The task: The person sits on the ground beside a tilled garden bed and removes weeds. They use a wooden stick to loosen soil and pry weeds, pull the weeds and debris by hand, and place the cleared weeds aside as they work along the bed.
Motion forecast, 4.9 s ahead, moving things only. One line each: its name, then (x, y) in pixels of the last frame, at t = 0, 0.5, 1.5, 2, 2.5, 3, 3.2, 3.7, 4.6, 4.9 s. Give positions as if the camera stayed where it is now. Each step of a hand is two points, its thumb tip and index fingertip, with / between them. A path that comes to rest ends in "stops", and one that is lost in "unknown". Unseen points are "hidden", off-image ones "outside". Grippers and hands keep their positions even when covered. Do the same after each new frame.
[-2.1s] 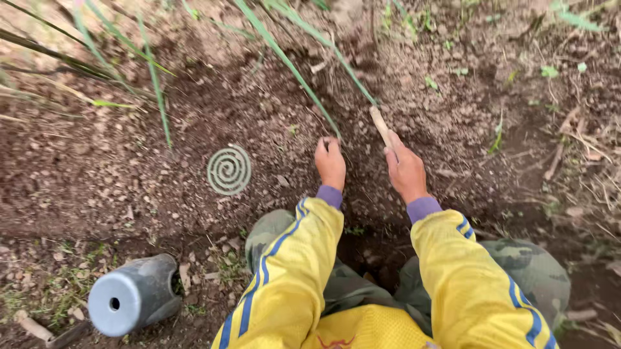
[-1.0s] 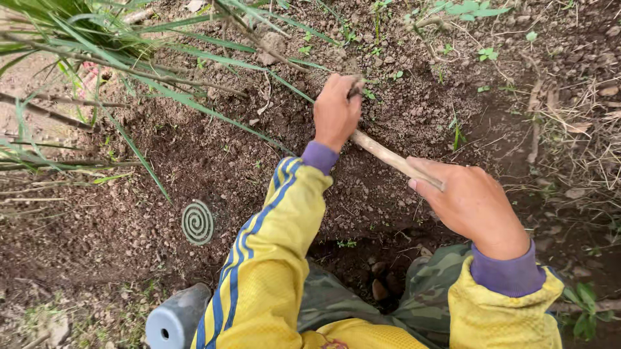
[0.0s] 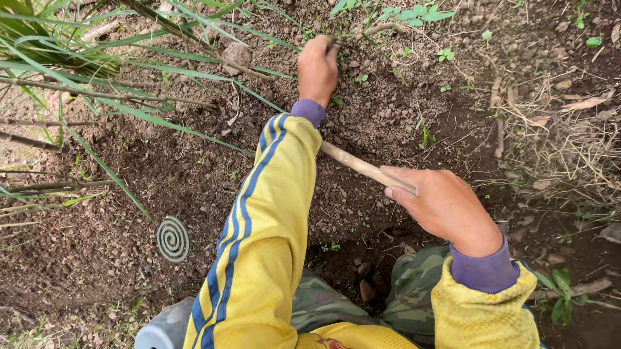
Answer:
wooden digging stick: (364, 168) (357, 167) (392, 155) (387, 136) (391, 119) (387, 114) (388, 115) (385, 112) (400, 126) (398, 132)
small clump of weeds with soil: (333, 45) (314, 35) (330, 56) (351, 82) (347, 91) (336, 86) (328, 75) (317, 17) (261, 59) (275, 234)
left hand: (333, 43)/(329, 44) (317, 47)/(312, 47) (331, 71)/(327, 60) (341, 87)/(337, 68) (340, 84)/(334, 70) (341, 80)/(334, 70) (343, 68)/(330, 58) (326, 7)/(326, 9) (273, 48)/(280, 74) (274, 236)/(268, 238)
right hand: (387, 192)/(383, 168) (385, 191)/(380, 168) (407, 200)/(415, 180) (396, 171)/(404, 150) (401, 152)/(409, 131) (387, 133)/(398, 114) (388, 134)/(399, 115) (389, 140)/(399, 118) (413, 160)/(418, 132) (409, 169)/(417, 141)

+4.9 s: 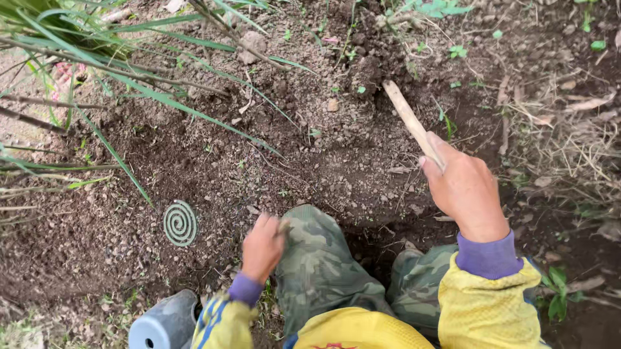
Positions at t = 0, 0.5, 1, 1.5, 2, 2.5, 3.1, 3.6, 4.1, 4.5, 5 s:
wooden digging stick: (413, 125) (429, 143) (448, 139) (454, 142) (480, 110) (499, 102) (515, 97) (512, 88) (505, 86) (504, 86) (502, 80)
bunch of long green grassy weeds: outside outside outside outside outside outside (400, 131) (392, 9) (381, 31) outside (377, 52)
left hand: (282, 228)/(276, 229) (278, 211)/(274, 205) (437, 81)/(391, 48) (375, 75)/(374, 56) outside/(368, 3) (460, 58)/(440, 27) (380, 107)/(365, 117) outside outside outside (365, 51)/(363, 35)
right hand: (423, 162)/(431, 135) (454, 191)/(459, 163) (444, 177)/(458, 159) (466, 204)/(478, 178) (483, 162)/(500, 140) (497, 165)/(518, 142) (509, 165)/(533, 144) (506, 153)/(530, 132) (496, 150)/(520, 128) stops

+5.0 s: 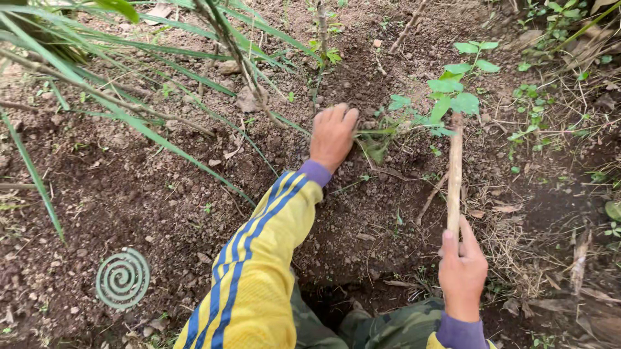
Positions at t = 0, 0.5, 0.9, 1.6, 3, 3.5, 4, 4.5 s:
wooden digging stick: (455, 179) (393, 228) (350, 163) (349, 166) (336, 142) (338, 151) (342, 140) (340, 144)
bunch of long green grassy weeds: (376, 139) (355, 156) (313, 173) (291, 142) (304, 202) hidden hidden hidden
left hand: (352, 126)/(353, 113) (338, 133)/(333, 126) (294, 150)/(284, 141) (267, 117)/(265, 114) (290, 180)/(288, 176) outside (265, 103)/(247, 80) (255, 78)/(239, 71)
right hand: (448, 232)/(462, 217) (418, 300)/(430, 277) (372, 192)/(374, 170) (367, 203)/(372, 180) (357, 184)/(359, 169) (360, 192)/(363, 185) (361, 188)/(370, 189) (362, 193)/(372, 193)

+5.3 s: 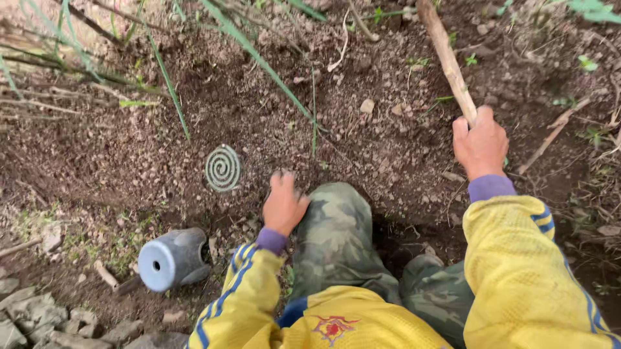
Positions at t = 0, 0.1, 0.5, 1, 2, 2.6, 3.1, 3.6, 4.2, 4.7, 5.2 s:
wooden digging stick: (448, 60) (448, 59) (452, 58) (451, 81) (455, 101) (473, 100) (479, 104) (481, 117) (472, 104) (444, 202) (443, 182)
left hand: (302, 197)/(289, 176) (281, 237)/(267, 216) (359, 132)/(354, 116) (407, 112)/(400, 99) (384, 197)/(381, 188) (402, 124)/(405, 110) (389, 101)/(388, 92) (408, 138)/(406, 133) (421, 102)/(414, 102) (426, 104)/(416, 106) (433, 106)/(424, 109)
right hand: (460, 119)/(475, 121) (461, 118)/(476, 120) (464, 118)/(475, 118) (466, 148)/(478, 152) (456, 142)/(466, 142) (468, 137)/(481, 138) (474, 139)/(487, 143) (469, 141)/(478, 139) (470, 143)/(480, 134) (453, 275)/(466, 243) (445, 219)/(459, 199)

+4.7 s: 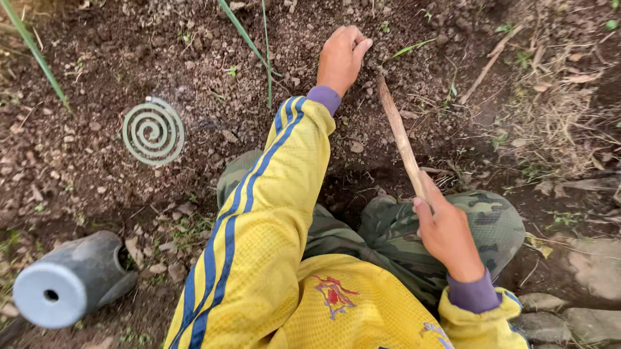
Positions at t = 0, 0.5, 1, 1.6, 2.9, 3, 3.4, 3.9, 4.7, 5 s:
wooden digging stick: (401, 139) (395, 120) (384, 117) (392, 118) (400, 145) (395, 151) (369, 130) (390, 111) (348, 120) (374, 108)
left hand: (369, 41)/(358, 44) (377, 44)/(368, 48) (366, 34)/(357, 36) (360, 41)/(351, 43) (294, 27)/(294, 38) (289, 39)/(290, 49) (326, 83)/(318, 90) (302, 96)/(301, 98) (295, 97)/(291, 96) (201, 177)/(202, 180)
right hand: (418, 203)/(422, 173) (400, 155)/(409, 135) (386, 150)/(394, 128) (397, 142)/(404, 123) (423, 187)/(423, 165) (417, 190)/(416, 168) (374, 167)/(381, 149) (403, 148)/(407, 126) (348, 137)/(356, 118) (390, 138)/(390, 118)

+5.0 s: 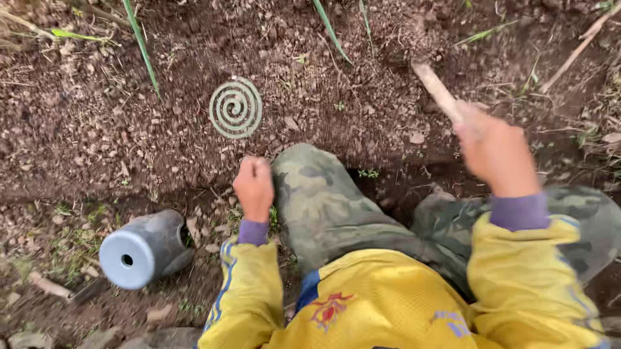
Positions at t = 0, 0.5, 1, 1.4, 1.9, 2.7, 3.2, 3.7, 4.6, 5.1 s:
wooden digging stick: (441, 96) (397, 134) (372, 131) (399, 117) outside outside (429, 27) (561, 65) (555, 103) outside
left hand: (261, 163)/(262, 166) (264, 186)/(261, 179) (359, 95)/(330, 66) (376, 79)/(345, 53) (414, 103)/(393, 53) (345, 90)/(348, 82) (372, 133)/(365, 96) (432, 83)/(418, 65) (452, 80)/(425, 68) (453, 82)/(425, 70)
right hand: (458, 127)/(459, 107) (413, 169)/(416, 150) (374, 146)/(380, 130) (408, 142)/(413, 125) (526, 66)/(542, 41) (516, 75)/(527, 44) (457, 107)/(463, 71) (582, 159)/(593, 123) (542, 135)/(557, 119) outside

